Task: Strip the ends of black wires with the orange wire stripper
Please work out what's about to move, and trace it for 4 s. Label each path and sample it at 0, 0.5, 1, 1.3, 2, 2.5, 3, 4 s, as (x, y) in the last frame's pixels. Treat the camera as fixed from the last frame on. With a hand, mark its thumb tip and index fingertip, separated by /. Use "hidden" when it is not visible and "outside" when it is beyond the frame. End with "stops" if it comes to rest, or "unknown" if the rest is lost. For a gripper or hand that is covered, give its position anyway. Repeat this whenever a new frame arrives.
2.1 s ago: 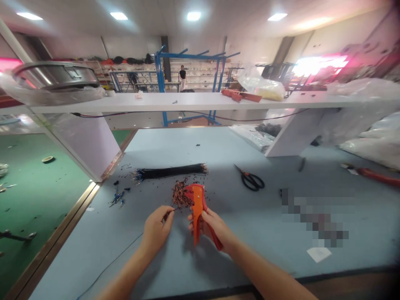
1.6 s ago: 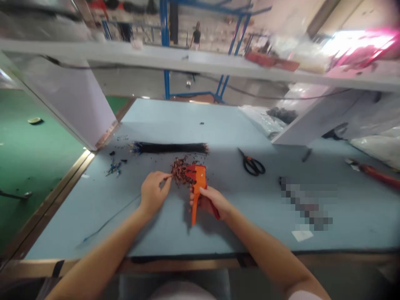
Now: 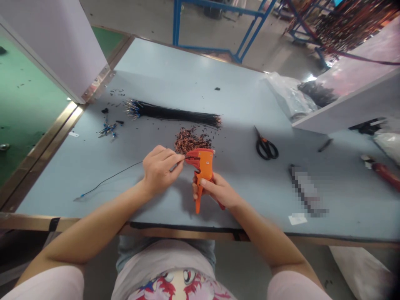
orange wire stripper: (204, 172) (205, 173) (205, 173) (205, 174) (206, 172) (216, 164) (218, 165) (224, 157)
single black wire: (131, 167) (131, 166) (131, 172) (131, 173) (131, 174) (133, 167) (141, 168) (132, 170)
left hand: (182, 160)/(184, 160) (182, 161)/(184, 161) (181, 161)/(183, 164) (180, 162)/(182, 164) (181, 162)/(182, 164) (182, 165)/(184, 165) (192, 177)/(190, 179) (183, 163)/(186, 162)
right hand: (200, 181)/(195, 182) (198, 181)/(197, 186) (197, 183)/(198, 188) (196, 184)/(200, 193) (197, 186)/(199, 187) (204, 175)/(206, 168) (200, 176)/(205, 172) (211, 165)/(216, 156)

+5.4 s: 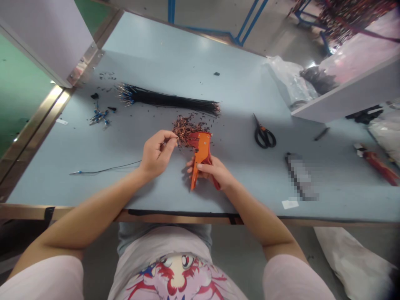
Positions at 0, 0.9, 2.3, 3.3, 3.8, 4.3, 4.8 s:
orange wire stripper: (202, 154) (203, 162) (204, 163) (204, 164) (206, 164) (214, 151) (189, 171)
single black wire: (126, 165) (128, 161) (128, 160) (129, 159) (129, 160) (126, 160) (115, 147)
left hand: (174, 140)/(176, 140) (179, 149)/(183, 148) (178, 151)/(181, 152) (178, 151)/(180, 153) (179, 153)/(182, 155) (177, 145)/(179, 146) (164, 132)/(165, 134)
right hand: (197, 166)/(194, 159) (197, 182)/(193, 171) (194, 176)/(195, 176) (193, 176)/(197, 182) (192, 181)/(200, 183) (210, 166)/(202, 158) (188, 178)/(190, 166)

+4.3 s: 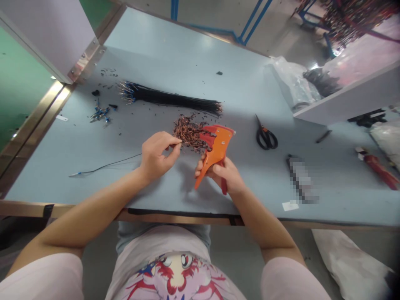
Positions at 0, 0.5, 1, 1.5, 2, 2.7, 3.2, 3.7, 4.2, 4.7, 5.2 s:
orange wire stripper: (216, 152) (190, 170) (189, 174) (189, 174) (189, 174) (189, 174) (189, 174) (189, 174) (192, 167) (201, 154) (205, 159)
single black wire: (127, 158) (116, 145) (142, 146) (124, 148) (135, 153) (117, 153) (109, 158) (111, 154) (113, 155) (133, 173) (141, 175)
left hand: (179, 145)/(181, 146) (167, 131)/(167, 133) (192, 162)/(193, 162) (174, 137)/(175, 139) (185, 154)/(187, 154) (162, 133)/(162, 134) (152, 129)/(152, 131) (146, 118)/(148, 119) (146, 117)/(147, 117) (180, 145)/(182, 144) (188, 155)/(189, 158)
right hand: (212, 166)/(203, 158) (189, 178)/(192, 165) (203, 164)/(198, 162) (222, 149)/(215, 145) (205, 160)/(204, 147) (208, 157)/(205, 157) (197, 165)/(196, 165) (191, 185)/(192, 165) (196, 173)/(197, 162) (208, 155)/(194, 158) (211, 161)/(195, 167)

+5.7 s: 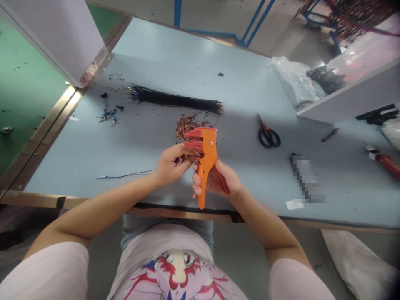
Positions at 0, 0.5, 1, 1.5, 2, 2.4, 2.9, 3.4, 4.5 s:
orange wire stripper: (208, 158) (209, 160) (209, 161) (214, 147) (211, 144) (212, 142) (184, 173) (184, 170) (191, 174)
single black wire: (147, 171) (146, 171) (147, 171) (139, 173) (129, 157) (161, 132) (113, 141) (120, 145) (151, 149)
left hand: (193, 157)/(197, 158) (195, 158)/(199, 159) (195, 159)/(198, 161) (190, 152)/(193, 151) (169, 144)/(170, 140) (168, 132)/(169, 132) (140, 120)/(139, 118) (153, 128)/(154, 126) (194, 163)/(195, 161)
right hand: (212, 157)/(195, 169) (213, 158)/(200, 171) (213, 162)/(202, 173) (218, 143)/(208, 155) (217, 143)/(203, 151) (217, 144)/(204, 150) (189, 177)/(188, 164) (185, 178)/(187, 164) (199, 161)/(193, 153)

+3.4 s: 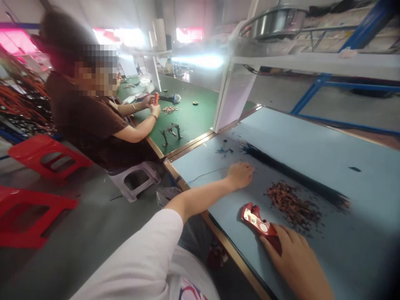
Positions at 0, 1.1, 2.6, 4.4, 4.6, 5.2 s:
single black wire: (219, 169) (249, 187) (239, 188) (242, 189) (239, 185) (221, 170)
left hand: (251, 174)/(251, 173) (287, 228)/(288, 229) unknown
right hand: (263, 236)/(269, 226) (295, 232)/(288, 220) (298, 231)/(290, 228) (295, 231)/(288, 229) (303, 233)/(293, 230) (320, 233)/(314, 229)

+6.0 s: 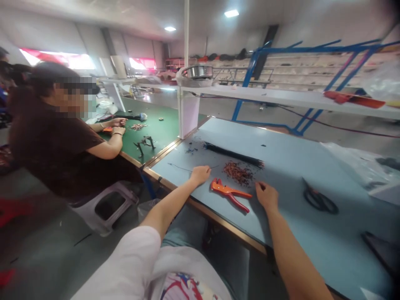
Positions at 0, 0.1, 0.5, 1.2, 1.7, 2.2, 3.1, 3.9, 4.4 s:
single black wire: (190, 171) (189, 171) (190, 172) (191, 172) (191, 172) (210, 164) (207, 167) (220, 165) (212, 161)
left hand: (210, 170)/(208, 172) (211, 170)/(209, 172) (211, 170)/(209, 171) (211, 169)/(209, 170) (213, 171)/(210, 171) (231, 173)/(231, 174) (226, 176)/(229, 176) (216, 164)/(218, 166) (208, 160)/(210, 161)
right hand: (256, 184)/(254, 185) (256, 184)/(255, 185) (254, 185)/(254, 186) (251, 185)/(250, 185) (253, 183)/(252, 183) (238, 174)/(235, 171) (237, 180)/(235, 179) (252, 177)/(251, 180) (250, 177)/(249, 179)

